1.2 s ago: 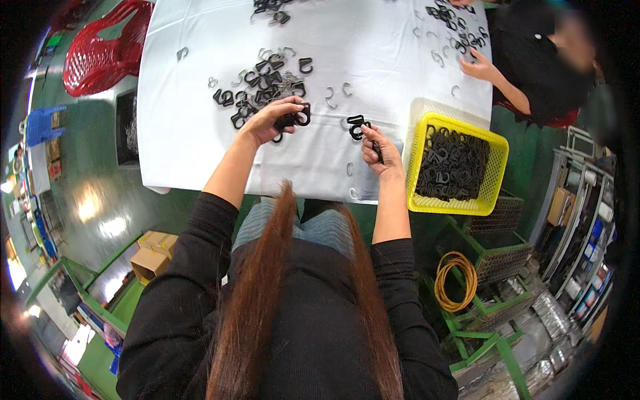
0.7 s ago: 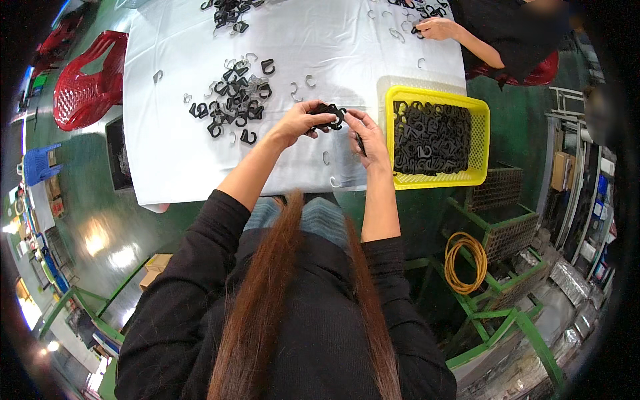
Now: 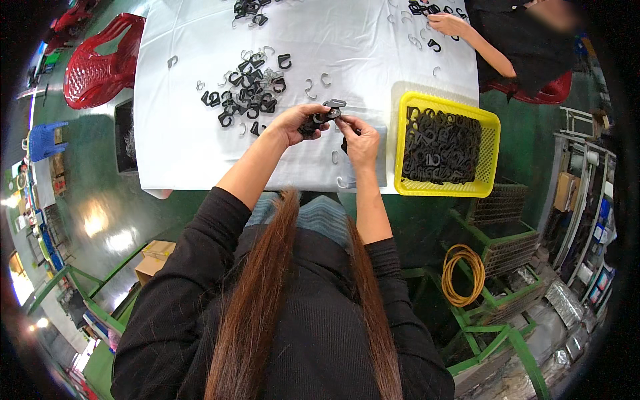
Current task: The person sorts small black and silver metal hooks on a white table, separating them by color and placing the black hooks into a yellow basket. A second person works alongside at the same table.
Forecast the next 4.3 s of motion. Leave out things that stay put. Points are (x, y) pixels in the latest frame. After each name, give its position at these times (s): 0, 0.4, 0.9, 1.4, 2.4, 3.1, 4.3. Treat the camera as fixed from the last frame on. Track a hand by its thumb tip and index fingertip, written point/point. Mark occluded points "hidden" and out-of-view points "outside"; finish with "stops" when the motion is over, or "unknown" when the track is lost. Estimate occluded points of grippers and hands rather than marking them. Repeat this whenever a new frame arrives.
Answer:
bunch of black hooks: (317, 119) (327, 119) (348, 112) hidden hidden hidden hidden
black hook: hidden hidden hidden hidden (248, 70) (219, 86) (206, 98)
black hook: hidden hidden hidden hidden (268, 65) (265, 80) (261, 87)
left hand: (328, 108)/(329, 112) (334, 114)/(335, 114) (356, 115)/(353, 113) (315, 105)/(306, 85) (251, 72)/(244, 68) (230, 79)/(228, 84) (211, 90)/(211, 93)
right hand: (338, 120)/(340, 118) (344, 126)/(342, 129) (399, 128)/(400, 133) (378, 101)/(383, 94) (268, 72)/(276, 62) (265, 86)/(270, 70) (254, 93)/(260, 96)

